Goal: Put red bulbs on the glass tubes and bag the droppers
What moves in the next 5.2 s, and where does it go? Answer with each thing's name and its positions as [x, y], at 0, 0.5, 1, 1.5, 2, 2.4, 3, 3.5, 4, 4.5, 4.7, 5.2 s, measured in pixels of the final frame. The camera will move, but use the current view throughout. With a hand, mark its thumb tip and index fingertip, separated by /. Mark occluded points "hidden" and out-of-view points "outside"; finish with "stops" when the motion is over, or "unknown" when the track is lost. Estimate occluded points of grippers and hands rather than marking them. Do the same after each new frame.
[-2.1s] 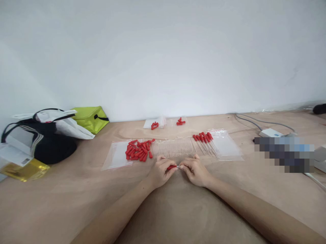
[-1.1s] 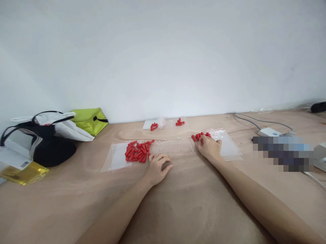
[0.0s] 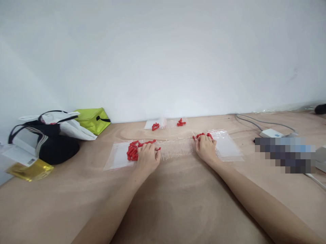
red rubber bulb: [158, 149] [173, 160] [173, 164] [174, 166] [174, 168] [174, 165] [210, 138] hidden hidden hidden hidden hidden
clear glass tube: [194, 146] [183, 158] [182, 163] [182, 165] [182, 167] [182, 166] [214, 144] hidden hidden hidden hidden hidden
red rubber bulb: hidden hidden hidden hidden hidden hidden hidden hidden hidden [141, 144] [146, 143] [172, 159]
clear glass tube: hidden hidden hidden hidden hidden hidden hidden hidden hidden [192, 143] [194, 146] [183, 159]
left hand: [158, 152]/[158, 152] [173, 162]/[176, 161] [175, 164]/[177, 166] [176, 166]/[176, 168] [178, 168]/[177, 170] [176, 165]/[176, 166] [172, 164]/[174, 161] [171, 162]/[171, 161] [147, 146]/[143, 146] [146, 144]/[143, 145] [153, 143]/[149, 140] [172, 162]/[170, 164]
right hand: [197, 140]/[198, 141] [191, 162]/[181, 158] [187, 163]/[181, 164] [186, 165]/[182, 166] [184, 167]/[181, 171] [182, 166]/[180, 169] [211, 141]/[212, 140] [195, 144]/[196, 146] [193, 143]/[194, 147] [193, 142]/[194, 145] [195, 148]/[195, 149] [189, 160]/[186, 160]

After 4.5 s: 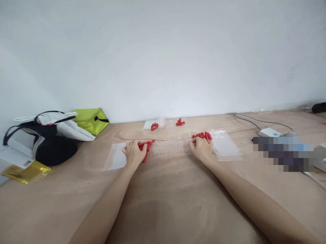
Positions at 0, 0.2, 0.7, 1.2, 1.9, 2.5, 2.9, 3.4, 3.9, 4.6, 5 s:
red rubber bulb: [140, 144] [145, 143] [171, 159] [171, 160] [172, 164] [172, 167] [177, 154] [192, 137] [188, 138] stops
clear glass tube: [191, 143] [193, 146] [182, 159] [180, 160] [181, 163] [181, 166] [185, 157] hidden hidden [191, 146] [191, 146]
left hand: [145, 145]/[142, 145] [151, 143]/[148, 140] [171, 162]/[169, 164] [172, 162]/[174, 161] [176, 165]/[175, 167] [177, 168]/[176, 169] [173, 163]/[173, 156] [170, 162]/[170, 155] [168, 158]/[166, 154] [154, 141]/[150, 141] [154, 137]/[153, 138]
right hand: [192, 142]/[193, 144] [194, 148]/[194, 149] [188, 160]/[185, 160] [187, 161]/[184, 162] [187, 163]/[184, 165] [182, 165]/[182, 171] [185, 161]/[187, 164] [196, 143]/[196, 143] [190, 143]/[192, 147] [188, 145]/[190, 147] [187, 154]/[190, 156]

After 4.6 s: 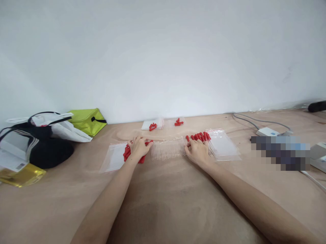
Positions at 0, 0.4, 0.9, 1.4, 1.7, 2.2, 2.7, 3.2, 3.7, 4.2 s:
red rubber bulb: [151, 142] [150, 137] [168, 159] [167, 161] [168, 163] [169, 165] [168, 168] [169, 170] [169, 164] [192, 136]
clear glass tube: [184, 148] [184, 150] [181, 158] [178, 160] [178, 162] [178, 163] [178, 165] [178, 168] [179, 163] hidden
left hand: [152, 142]/[149, 142] [153, 138]/[152, 139] [169, 163]/[168, 162] [169, 163]/[169, 159] [170, 164]/[173, 163] [171, 166]/[174, 167] [172, 168]/[173, 168] [173, 170]/[175, 170] [170, 165]/[172, 158] [169, 166]/[171, 162]
right hand: [186, 145]/[188, 148] [186, 154]/[188, 156] [186, 161]/[180, 159] [184, 161]/[180, 162] [183, 162]/[178, 164] [187, 163]/[179, 163] [184, 165]/[180, 167] [180, 167]/[178, 171] [181, 164]/[180, 165] [191, 138]/[193, 142]

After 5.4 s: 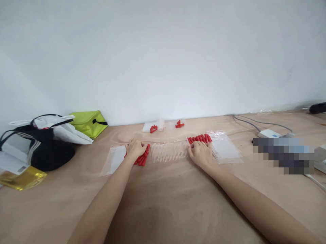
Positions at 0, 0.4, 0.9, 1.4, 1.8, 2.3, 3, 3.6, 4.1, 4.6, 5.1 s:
red rubber bulb: [142, 144] [161, 154] [172, 164] [172, 167] [170, 169] [170, 172] [194, 140] hidden hidden hidden hidden
clear glass tube: [189, 150] [191, 156] [180, 163] [180, 166] [180, 168] [180, 172] [199, 146] hidden hidden hidden hidden
red rubber bulb: hidden hidden hidden hidden hidden hidden hidden hidden [143, 145] [153, 154] [165, 166]
clear glass tube: hidden hidden hidden hidden hidden hidden hidden hidden [184, 148] [191, 150] [182, 162]
left hand: [147, 144]/[144, 148] [160, 154]/[161, 154] [170, 165]/[174, 165] [173, 168]/[175, 171] [174, 169]/[174, 173] [175, 173]/[174, 174] [173, 170]/[175, 165] [172, 168]/[172, 166] [149, 145]/[146, 147] unknown
right hand: [191, 146]/[193, 149] [194, 158]/[191, 156] [188, 165]/[181, 164] [190, 165]/[178, 165] [188, 166]/[180, 168] [181, 170]/[179, 174] [198, 143]/[198, 145] [192, 144]/[196, 145] [187, 147]/[190, 150] [193, 151]/[192, 152] [188, 163]/[185, 165]

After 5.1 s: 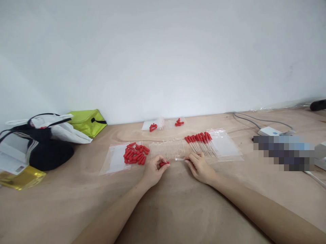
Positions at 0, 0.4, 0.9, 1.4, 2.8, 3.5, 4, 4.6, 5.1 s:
red rubber bulb: [165, 164] [166, 161] [166, 162] [170, 169] [197, 138] hidden hidden hidden hidden
clear glass tube: [181, 160] [177, 161] [177, 162] [178, 167] [201, 145] hidden hidden hidden hidden
red rubber bulb: hidden hidden hidden hidden hidden hidden [143, 148] [149, 149] [170, 169]
clear glass tube: hidden hidden hidden hidden hidden hidden [183, 148] [192, 151] [182, 160]
left hand: [169, 164]/[166, 164] [169, 164]/[170, 161] [170, 164]/[172, 163] [173, 170]/[174, 172] [172, 171]/[168, 173] [172, 172]/[166, 175] [150, 149]/[145, 148] [150, 147]/[149, 149] [173, 170]/[173, 170]
right hand: [188, 161]/[185, 163] [183, 165]/[181, 166] [183, 165]/[180, 167] [184, 166]/[182, 170] [200, 143]/[199, 143] [186, 145]/[188, 147] [186, 145]/[189, 146] [194, 152]/[195, 155] [188, 161]/[182, 162]

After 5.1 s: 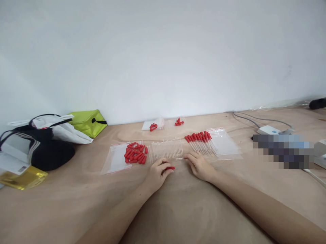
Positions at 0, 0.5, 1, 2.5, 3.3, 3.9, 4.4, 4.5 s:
red rubber bulb: [170, 168] [170, 166] [171, 169] [194, 136] hidden hidden hidden hidden
clear glass tube: [182, 159] [178, 165] [179, 167] hidden hidden hidden hidden hidden
red rubber bulb: hidden hidden hidden hidden [144, 151] [154, 147] [173, 164] [172, 163]
clear glass tube: hidden hidden hidden hidden [179, 146] [187, 145] [182, 160] [181, 162]
left hand: [173, 169]/[174, 168] [172, 168]/[174, 169] [173, 170]/[175, 172] [171, 167]/[173, 166] [149, 150]/[145, 151] [153, 150]/[152, 151] [175, 166]/[177, 163] [174, 164]/[176, 164]
right hand: [188, 160]/[182, 161] [184, 164]/[180, 167] [185, 165]/[181, 168] [195, 143]/[193, 142] [181, 144]/[184, 146] [188, 146]/[188, 147] [188, 162]/[184, 163] [187, 163]/[183, 164]

